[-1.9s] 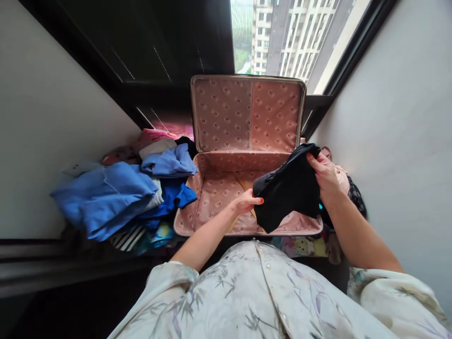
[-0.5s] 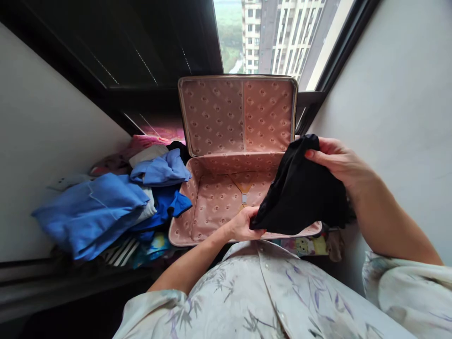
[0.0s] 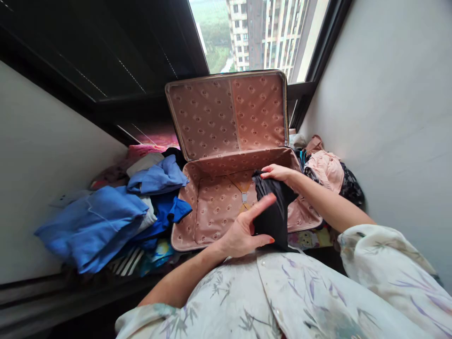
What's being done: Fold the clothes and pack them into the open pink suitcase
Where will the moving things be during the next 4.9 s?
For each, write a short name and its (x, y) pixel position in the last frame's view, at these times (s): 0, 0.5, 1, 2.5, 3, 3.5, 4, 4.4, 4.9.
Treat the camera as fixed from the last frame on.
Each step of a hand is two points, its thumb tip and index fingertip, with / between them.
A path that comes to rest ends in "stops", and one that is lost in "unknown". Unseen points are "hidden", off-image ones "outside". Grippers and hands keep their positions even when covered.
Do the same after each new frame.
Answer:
black underwear: (274, 209) (265, 212) (259, 192) (245, 208) (216, 128) (215, 117) (221, 155) (241, 198) (253, 181)
left hand: (276, 242)/(275, 199) (259, 228)/(261, 222) (232, 207)/(225, 206) (214, 200)/(240, 199) (181, 105)/(173, 82) (203, 127)/(186, 90) (172, 117)/(182, 118) (211, 166)/(230, 167) (220, 159)/(218, 156)
right hand: (258, 162)/(253, 163) (252, 175)/(247, 175) (284, 168)/(283, 165) (259, 203)/(252, 187) (269, 107)/(263, 70) (260, 125)/(258, 121) (254, 161)/(249, 161) (256, 178)/(254, 166) (272, 160)/(264, 139)

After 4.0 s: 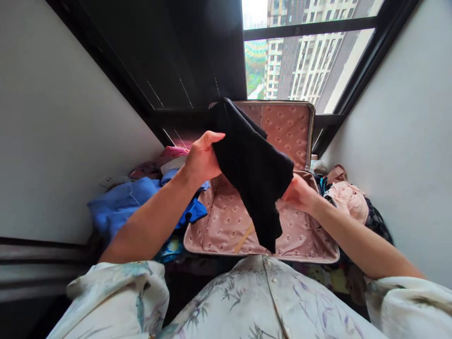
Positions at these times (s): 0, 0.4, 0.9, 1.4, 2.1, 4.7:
black underwear: (254, 169) (265, 211) (276, 196) (264, 188) (272, 190) (282, 208)
left hand: (225, 135)/(231, 137) (246, 177)/(258, 181) (251, 172)/(249, 170) (249, 165)/(250, 158) (259, 165)/(259, 165) (268, 201)/(271, 190)
right hand: (282, 180)/(275, 178) (282, 195)/(282, 184) (298, 181)/(293, 162) (292, 176)/(289, 172) (296, 165)/(294, 168) (279, 221)/(282, 219)

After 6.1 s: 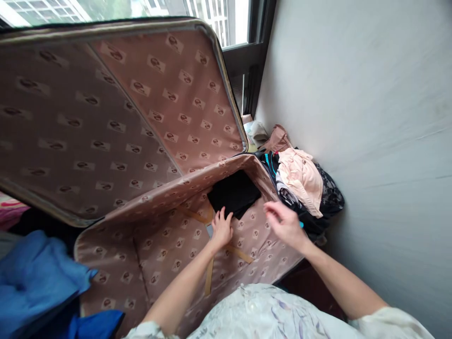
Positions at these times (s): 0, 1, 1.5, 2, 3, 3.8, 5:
peach garment: (301, 179) (242, 285) (232, 265) (201, 267) (198, 217) stops
black and white patterned garment: (326, 195) (326, 195) (326, 195) (326, 195) (326, 195) (306, 191) (270, 305)
left hand: (229, 229)/(232, 213) (215, 277)/(249, 255) (245, 292)/(255, 270) (216, 274)/(211, 276) (194, 214)/(190, 203) (195, 238)/(202, 224) unknown
right hand: (269, 214)/(265, 207) outside/(228, 273) (251, 279)/(238, 248) (250, 278)/(235, 253) unknown

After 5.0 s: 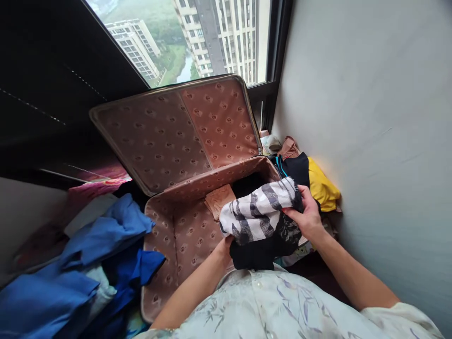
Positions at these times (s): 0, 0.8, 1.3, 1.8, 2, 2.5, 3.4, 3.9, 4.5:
black and white patterned garment: (260, 218) (257, 251) (257, 190) (269, 220) (270, 220) stops
black garment with turquoise stripe: (294, 169) (294, 169) (294, 169) (294, 169) (294, 169) (294, 169) (294, 169) (294, 169) (298, 179)
right hand: (281, 205)/(289, 190) (270, 258)/(247, 238) (270, 199)/(270, 195) (276, 232)/(274, 226) (285, 240)/(285, 242) (283, 231)/(283, 232) (274, 221)/(274, 224) (281, 195)/(294, 180) (302, 187)/(299, 180)

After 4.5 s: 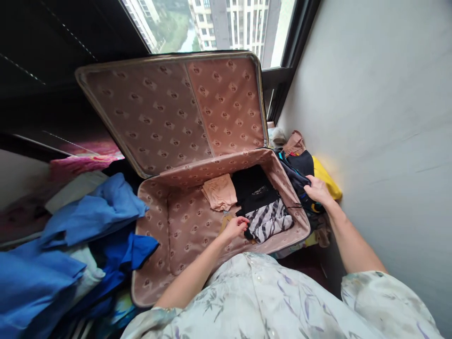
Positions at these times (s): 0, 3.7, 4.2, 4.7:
black garment with turquoise stripe: (302, 177) (276, 216) hidden hidden
yellow garment: (327, 179) (194, 234) (197, 238) hidden
left hand: (247, 225)/(249, 224) (198, 254)/(197, 249) (182, 259)/(187, 257) unknown
right hand: (306, 186)/(303, 178) (282, 210)/(283, 206) unknown

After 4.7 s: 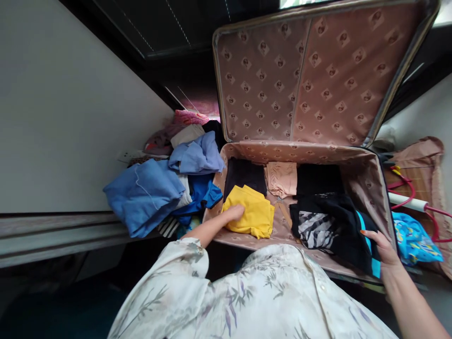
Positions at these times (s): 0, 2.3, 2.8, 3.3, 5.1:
yellow garment: hidden hidden (245, 197) (245, 197) (231, 206)

